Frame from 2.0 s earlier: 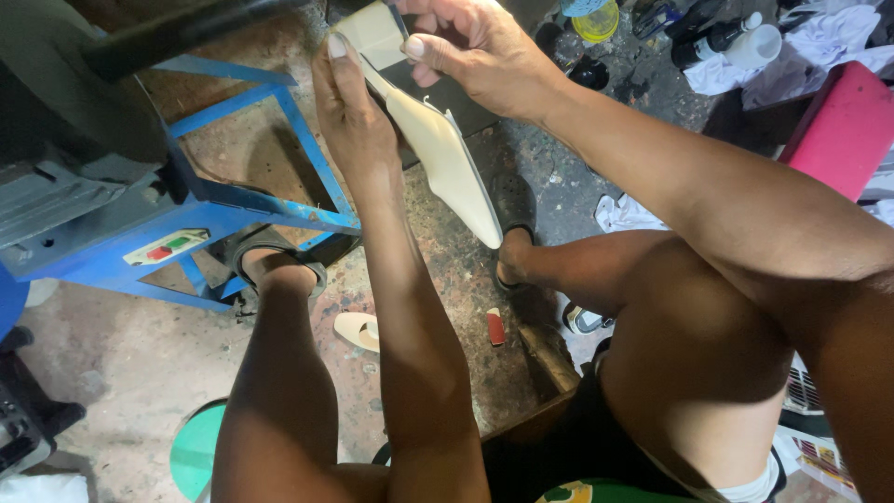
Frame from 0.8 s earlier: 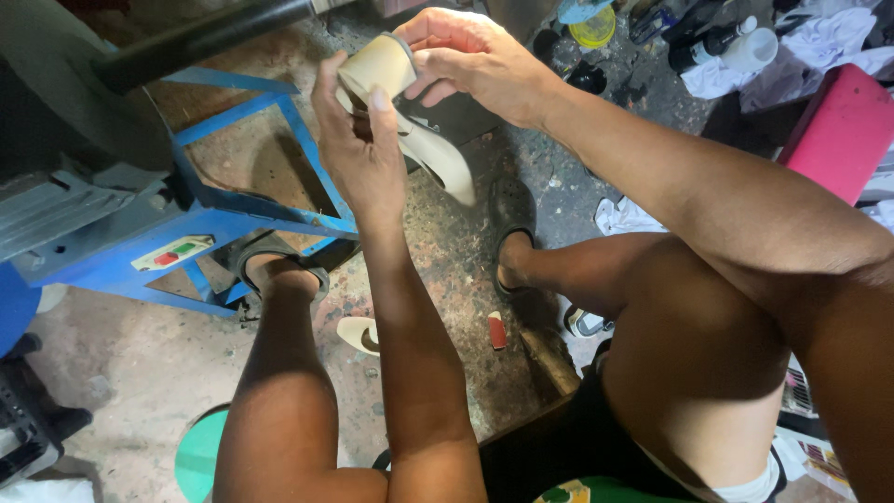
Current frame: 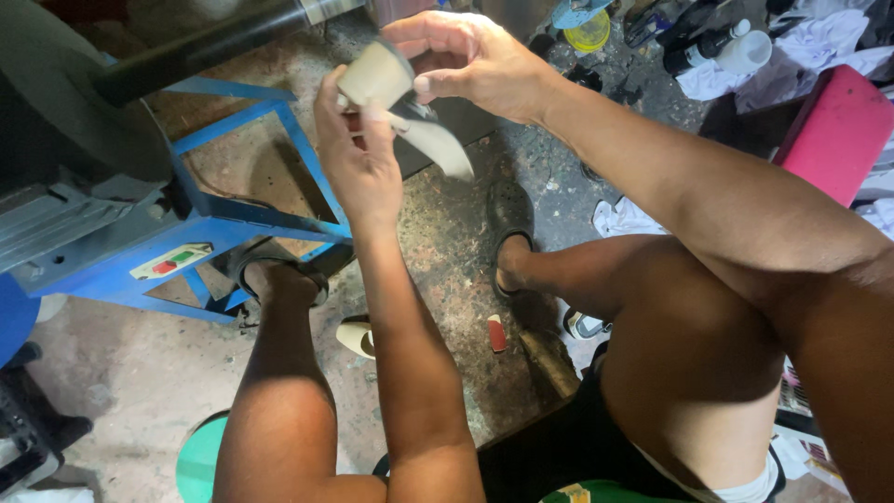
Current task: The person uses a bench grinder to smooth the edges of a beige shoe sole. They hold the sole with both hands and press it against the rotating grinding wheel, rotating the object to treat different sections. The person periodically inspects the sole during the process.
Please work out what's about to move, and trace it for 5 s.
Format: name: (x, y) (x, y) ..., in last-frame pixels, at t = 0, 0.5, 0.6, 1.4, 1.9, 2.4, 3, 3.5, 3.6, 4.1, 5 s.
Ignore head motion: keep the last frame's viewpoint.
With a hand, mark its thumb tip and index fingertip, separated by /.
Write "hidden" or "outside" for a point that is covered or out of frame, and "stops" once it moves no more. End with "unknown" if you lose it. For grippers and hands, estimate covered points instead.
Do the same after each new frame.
beige block-heel slingback shoe: (400, 112) (411, 128) (411, 126) (404, 119) (383, 90) (376, 84) (374, 102) (381, 104) (382, 100) (391, 96) (368, 76)
left hand: (371, 101)/(340, 71) (329, 66)/(351, 63) (328, 61)/(352, 63) (340, 75)/(344, 45) (399, 107)/(349, 60) (402, 115)/(352, 67) (357, 89)/(321, 54) (342, 77)/(312, 41) (347, 77)/(315, 41) (368, 89)/(330, 44) (331, 115)/(317, 94)
right hand: (415, 90)/(384, 40) (392, 62)/(377, 44) (392, 57)/(379, 40) (405, 68)/(384, 35) (428, 93)/(388, 37) (414, 71)/(385, 41) (386, 78)/(366, 47) (378, 60)/(368, 49) (381, 60)/(371, 47) (402, 74)/(387, 49) (422, 104)/(393, 60)

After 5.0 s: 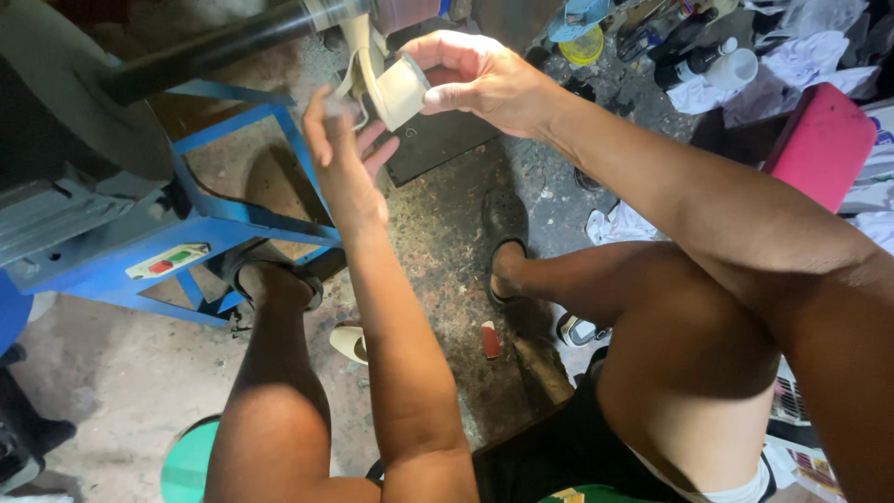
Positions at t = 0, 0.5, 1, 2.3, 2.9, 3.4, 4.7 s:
beige block-heel slingback shoe: (377, 73) (366, 82) (365, 68) (359, 70) (353, 80) (405, 96) (482, 250)
left hand: (340, 108)/(324, 89) (331, 83)/(343, 72) (311, 52)/(337, 51) (381, 106)/(319, 52) (371, 126)/(319, 72) (371, 149)/(406, 121) (377, 191)/(413, 204)
right hand: (429, 102)/(402, 59) (414, 93)/(383, 54) (401, 57)/(374, 42) (425, 69)/(398, 51) (427, 85)/(405, 71) (438, 108)/(425, 106) (570, 210)/(522, 147)

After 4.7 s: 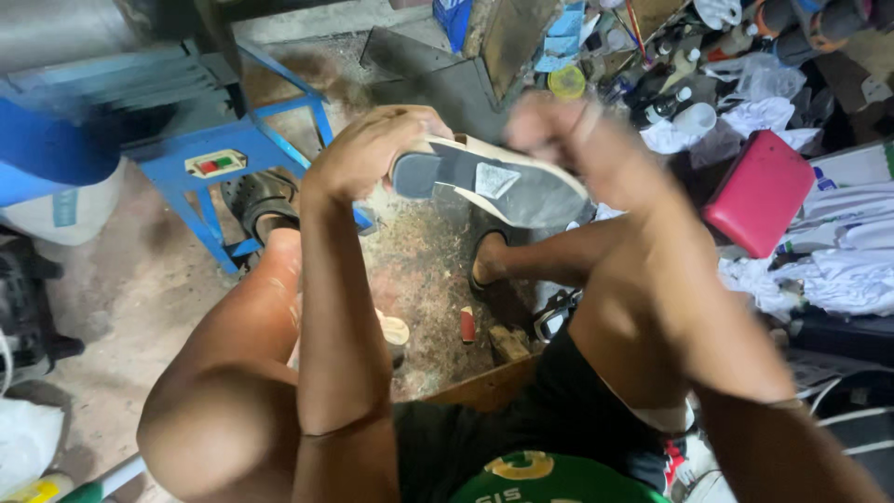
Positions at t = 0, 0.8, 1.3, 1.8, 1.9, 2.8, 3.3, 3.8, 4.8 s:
beige block-heel slingback shoe: (486, 182) (480, 187) (492, 175) (495, 180) (499, 186) (490, 197) (449, 119) (447, 105) (469, 141)
left hand: (419, 122)/(441, 144) (454, 164)/(446, 101) (490, 148)/(470, 91) (498, 162)/(487, 96) (501, 165)/(490, 97) (474, 187)/(465, 114) (457, 128)/(429, 83) (454, 94)/(412, 53) (416, 155)/(415, 139)
right hand: (548, 145)/(520, 114) (464, 242)/(464, 173) (469, 226)/(476, 159) (477, 233)/(483, 161) (481, 235)/(487, 160) (510, 228)/(483, 174) (469, 107)/(454, 100) (454, 78)/(443, 77) (553, 17)/(570, 29)

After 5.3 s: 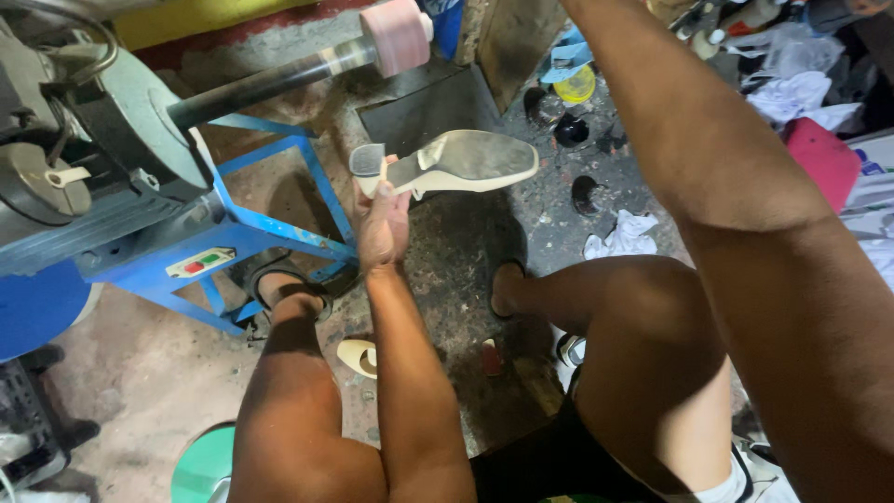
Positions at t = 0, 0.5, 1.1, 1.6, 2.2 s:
beige block-heel slingback shoe: (444, 163) (456, 138) (477, 52) (457, 31) (449, 46)
left hand: (385, 184)/(372, 157) (403, 180)/(394, 157) (456, 119)/(453, 102) (448, 98)/(440, 79) (445, 86)/(428, 62)

